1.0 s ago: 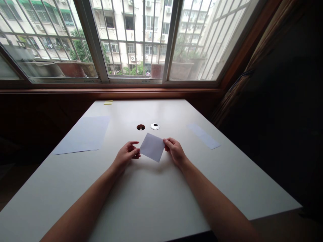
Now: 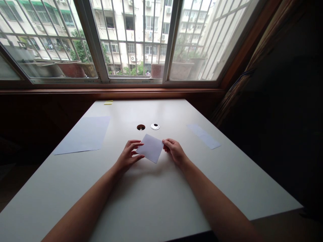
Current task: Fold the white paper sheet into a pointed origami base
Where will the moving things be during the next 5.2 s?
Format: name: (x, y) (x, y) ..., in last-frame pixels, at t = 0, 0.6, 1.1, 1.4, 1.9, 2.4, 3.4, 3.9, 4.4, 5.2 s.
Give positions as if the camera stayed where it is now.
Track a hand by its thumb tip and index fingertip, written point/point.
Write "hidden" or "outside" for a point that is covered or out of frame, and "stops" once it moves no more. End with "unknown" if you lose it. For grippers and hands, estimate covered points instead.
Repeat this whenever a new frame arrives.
white square origami paper: (150, 149) (150, 149) (150, 150) (149, 149) (145, 145) (149, 148) (151, 147) (141, 141) (141, 141) (143, 150)
left hand: (144, 157)/(144, 146) (144, 156)/(145, 148) (143, 154)/(145, 148) (142, 151)/(144, 147) (136, 147)/(139, 146) (134, 146)/(136, 145) (138, 151)/(140, 150) (127, 142)/(128, 144) (124, 139)/(125, 140) (126, 148)/(139, 143)
right hand: (164, 141)/(164, 146) (163, 142)/(164, 147) (162, 143)/(163, 147) (162, 141)/(162, 149) (156, 152)/(157, 150) (156, 153)/(156, 148) (160, 146)/(154, 145) (152, 157)/(150, 159) (154, 159)/(146, 149) (162, 161)/(147, 154)

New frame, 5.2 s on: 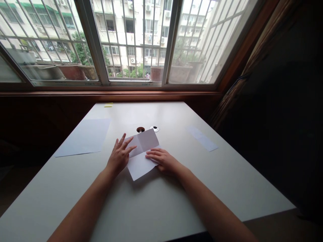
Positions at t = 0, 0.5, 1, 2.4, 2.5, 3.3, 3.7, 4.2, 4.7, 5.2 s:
white square origami paper: (142, 153) (148, 162) (150, 171) (144, 162) (144, 162) (143, 163) (146, 171) (149, 172) (140, 162) (144, 176)
left hand: (127, 152)/(139, 147) (140, 176)/(148, 165) (131, 181)/(141, 179) (129, 167)/(129, 161) (130, 168)/(130, 156) (141, 147)/(141, 142) (140, 153)/(144, 149) (140, 153)/(142, 150) (134, 145)/(134, 142) (136, 156)/(144, 156)
right hand: (160, 164)/(146, 157) (168, 172)/(154, 165) (171, 180)/(159, 175) (158, 160)/(162, 159) (158, 160)/(158, 153) (158, 158)/(161, 161) (159, 153)/(162, 156) (154, 149)/(156, 152) (155, 148)/(156, 148) (158, 173)/(148, 168)

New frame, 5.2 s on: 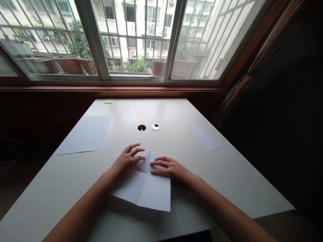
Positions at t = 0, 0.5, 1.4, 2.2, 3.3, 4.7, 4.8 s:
white square origami paper: (147, 182) (153, 182) (148, 167) (144, 167) (138, 170) (144, 172) (144, 175)
left hand: (139, 160)/(147, 160) (142, 216)/(152, 179) (131, 175)/(129, 181) (130, 173)/(133, 162) (141, 151)/(143, 146) (140, 152)/(143, 147) (140, 156)/(145, 156)
right hand: (162, 179)/(151, 173) (167, 177)/(158, 173) (164, 172)/(167, 175) (151, 163)/(150, 156) (151, 157)/(148, 152) (153, 154)/(150, 150) (154, 156)/(152, 152)

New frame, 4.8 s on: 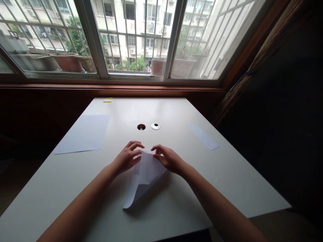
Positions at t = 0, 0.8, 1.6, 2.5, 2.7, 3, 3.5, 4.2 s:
white square origami paper: (144, 175) (153, 180) (148, 176) (146, 174) stops
left hand: (141, 156)/(145, 156) (151, 186)/(155, 186) (139, 175)/(148, 169) (137, 166)/(147, 159) (136, 165)/(147, 159) (137, 166)/(147, 158) stops
right hand: (155, 156)/(152, 152) (167, 162)/(164, 158) (157, 160)/(153, 157) (157, 157)/(153, 154) (156, 156)/(154, 154) (156, 156)/(154, 155) (157, 155)/(154, 155) (152, 157)/(156, 152)

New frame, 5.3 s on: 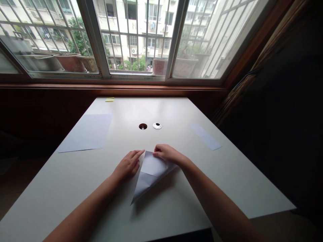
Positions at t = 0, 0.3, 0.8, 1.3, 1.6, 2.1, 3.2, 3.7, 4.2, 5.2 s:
white square origami paper: (151, 172) (150, 174) (147, 176) (146, 176) (144, 175) (143, 174) (143, 174) (142, 174) (142, 173) (140, 158)
left hand: (139, 160)/(146, 152) (140, 155)/(142, 155) (141, 157)/(142, 159) (141, 157)/(142, 161) (140, 155)/(141, 159) (140, 154)/(140, 158) (139, 154)/(140, 151) (139, 155)/(139, 149) (139, 155)/(139, 151) (128, 146)/(127, 142)
right hand: (155, 154)/(155, 154) (153, 155)/(153, 156) (150, 157)/(150, 157) (150, 156)/(150, 157) (150, 157)/(150, 155) (151, 157)/(153, 157) (150, 155)/(151, 156) (149, 155)/(150, 157) (149, 155)/(150, 156) (147, 155)/(149, 148)

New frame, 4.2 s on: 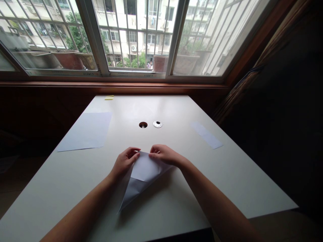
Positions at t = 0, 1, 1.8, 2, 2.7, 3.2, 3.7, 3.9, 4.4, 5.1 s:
white square origami paper: (143, 174) (141, 159) (150, 155) (151, 154) (153, 157) (151, 155) (150, 152) (149, 150) (147, 147) (146, 146)
left hand: (139, 155)/(140, 151) (128, 146)/(127, 141) (134, 148)/(132, 144) (134, 150)/(133, 146) (140, 155)/(138, 159) (140, 154)/(140, 159) (139, 153)/(137, 158) (137, 152)/(136, 158) (136, 151)/(135, 156) (135, 150)/(135, 154)
right hand: (150, 155)/(152, 156) (148, 155)/(150, 148) (154, 150)/(157, 143) (154, 149)/(158, 141) (154, 152)/(156, 142) (157, 150)/(157, 143) (159, 148)/(159, 143) (159, 152)/(159, 149) (162, 154)/(160, 153) (164, 155)/(163, 149)

